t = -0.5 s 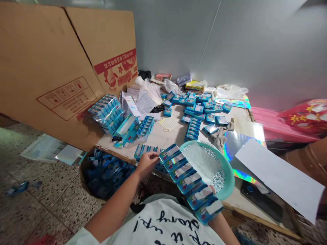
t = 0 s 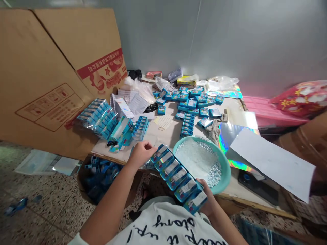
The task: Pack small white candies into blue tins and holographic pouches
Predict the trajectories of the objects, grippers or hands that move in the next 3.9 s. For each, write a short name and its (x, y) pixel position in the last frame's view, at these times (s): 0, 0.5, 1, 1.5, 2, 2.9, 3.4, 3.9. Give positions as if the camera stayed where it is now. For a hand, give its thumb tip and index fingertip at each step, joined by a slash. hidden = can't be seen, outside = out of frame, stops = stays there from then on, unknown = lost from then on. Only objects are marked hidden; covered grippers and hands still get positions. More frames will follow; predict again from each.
multipack of blue candy tins: (178, 178) (176, 176) (171, 174) (174, 179) (169, 182) (166, 178) (166, 177) (163, 174)
clear plastic sleeve bag: (140, 146) (143, 132) (149, 134) (153, 136) (155, 139) (150, 135) (150, 133) (151, 126)
left hand: (157, 147)/(154, 150) (160, 139)/(159, 141) (154, 147)/(155, 144) (158, 157)/(163, 151) (159, 158)/(161, 152) (148, 161)/(141, 152) (147, 153)/(144, 149) (145, 150)/(147, 149)
right hand: (194, 178)/(188, 184) (193, 176)/(184, 177) (191, 181)/(181, 181) (172, 159)/(167, 154) (170, 160)/(167, 153) (164, 140)/(163, 138) (160, 141)/(163, 142) (164, 142)/(168, 144)

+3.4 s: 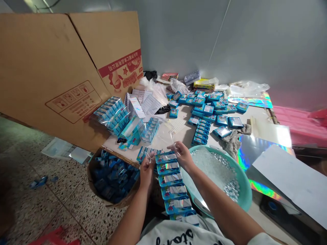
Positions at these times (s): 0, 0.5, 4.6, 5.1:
multipack of blue candy tins: (173, 187) (171, 184) (177, 178) (165, 168)
clear plastic sleeve bag: (160, 136) (163, 130) (164, 132) (161, 130)
right hand: (171, 147)/(174, 148) (175, 148)/(179, 151) (180, 148)/(177, 144) (172, 144)/(168, 142)

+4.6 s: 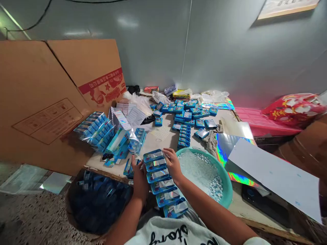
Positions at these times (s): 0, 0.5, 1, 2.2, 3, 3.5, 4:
multipack of blue candy tins: (163, 184) (152, 176) (152, 175) (154, 169) (152, 163) (152, 163) (156, 168)
clear plastic sleeve bag: (147, 140) (145, 139) (147, 139) (148, 144) (145, 146) (149, 153) (154, 161)
right hand: (163, 154)/(160, 151) (156, 151)/(153, 150) (158, 150)/(155, 150) (159, 151)/(158, 152) (160, 151)/(155, 152) (168, 171)/(161, 167) (175, 186)/(168, 182)

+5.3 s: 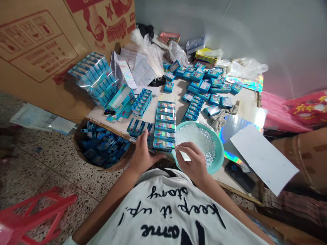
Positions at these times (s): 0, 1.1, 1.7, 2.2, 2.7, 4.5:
multipack of blue candy tins: (165, 126) (164, 124) (164, 125) (163, 125) (163, 126) outside
clear plastic sleeve bag: (165, 125) (164, 125) (164, 128) (163, 128) (163, 128) outside
left hand: (163, 153)/(152, 133) (155, 147)/(155, 134) (152, 146)/(153, 134) (151, 146)/(152, 134) (150, 147)/(152, 135) outside
right hand: (177, 153)/(175, 149) (168, 151)/(167, 140) (170, 107)/(162, 106) (168, 110)/(162, 108) (168, 110)/(163, 110) outside

